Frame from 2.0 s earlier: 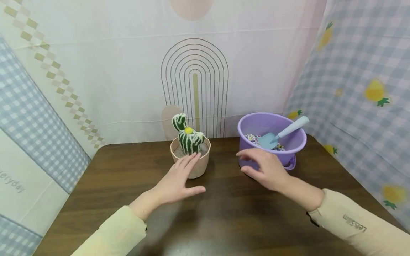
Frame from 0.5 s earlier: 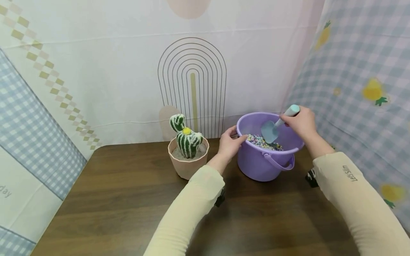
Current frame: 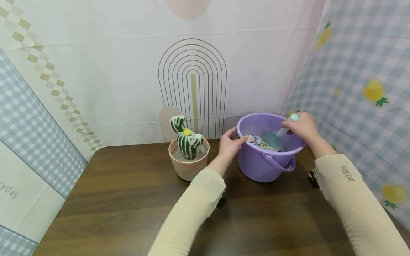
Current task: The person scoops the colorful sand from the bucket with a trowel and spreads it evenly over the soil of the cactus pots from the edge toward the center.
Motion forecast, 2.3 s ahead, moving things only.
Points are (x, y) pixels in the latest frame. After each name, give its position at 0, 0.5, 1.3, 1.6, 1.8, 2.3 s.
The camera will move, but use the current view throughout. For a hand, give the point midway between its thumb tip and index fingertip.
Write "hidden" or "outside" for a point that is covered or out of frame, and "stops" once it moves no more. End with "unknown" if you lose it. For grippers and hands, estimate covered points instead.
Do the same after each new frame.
light blue trowel: (281, 133) (285, 137) (284, 138) (280, 135) (273, 131) (277, 124)
right hand: (286, 124) (289, 127) (288, 126) (285, 123) (284, 120) (291, 116)

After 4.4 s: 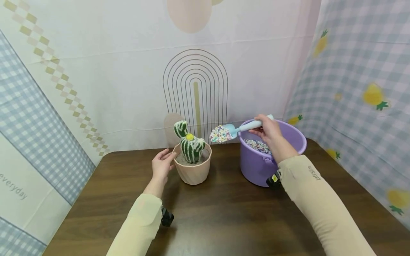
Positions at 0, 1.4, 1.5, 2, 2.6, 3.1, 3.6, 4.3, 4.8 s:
light blue trowel: hidden (228, 132) (228, 131) (227, 129) (230, 125) (266, 113) (286, 122) (284, 140) (282, 138)

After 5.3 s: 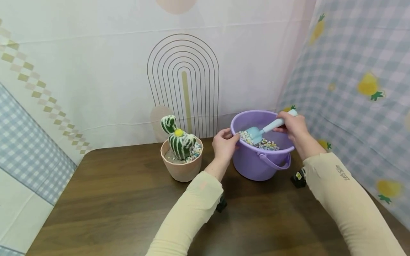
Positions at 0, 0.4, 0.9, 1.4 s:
light blue trowel: (268, 128) (271, 122) (278, 120) (282, 120)
right hand: (281, 117) (287, 112) (295, 110) (299, 111)

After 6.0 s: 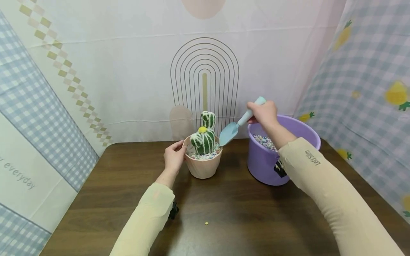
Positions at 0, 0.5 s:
light blue trowel: (242, 122) (251, 116)
right hand: (252, 107) (263, 103)

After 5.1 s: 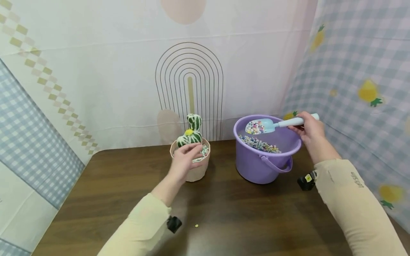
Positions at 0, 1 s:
left hand: (203, 145) (175, 151)

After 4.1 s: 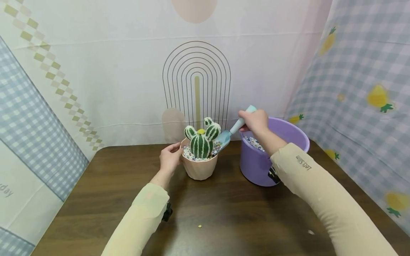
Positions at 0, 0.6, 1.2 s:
light blue trowel: (234, 129) (240, 123) (287, 110)
left hand: (184, 146) (184, 146) (197, 148)
right hand: (244, 116) (251, 109) (300, 95)

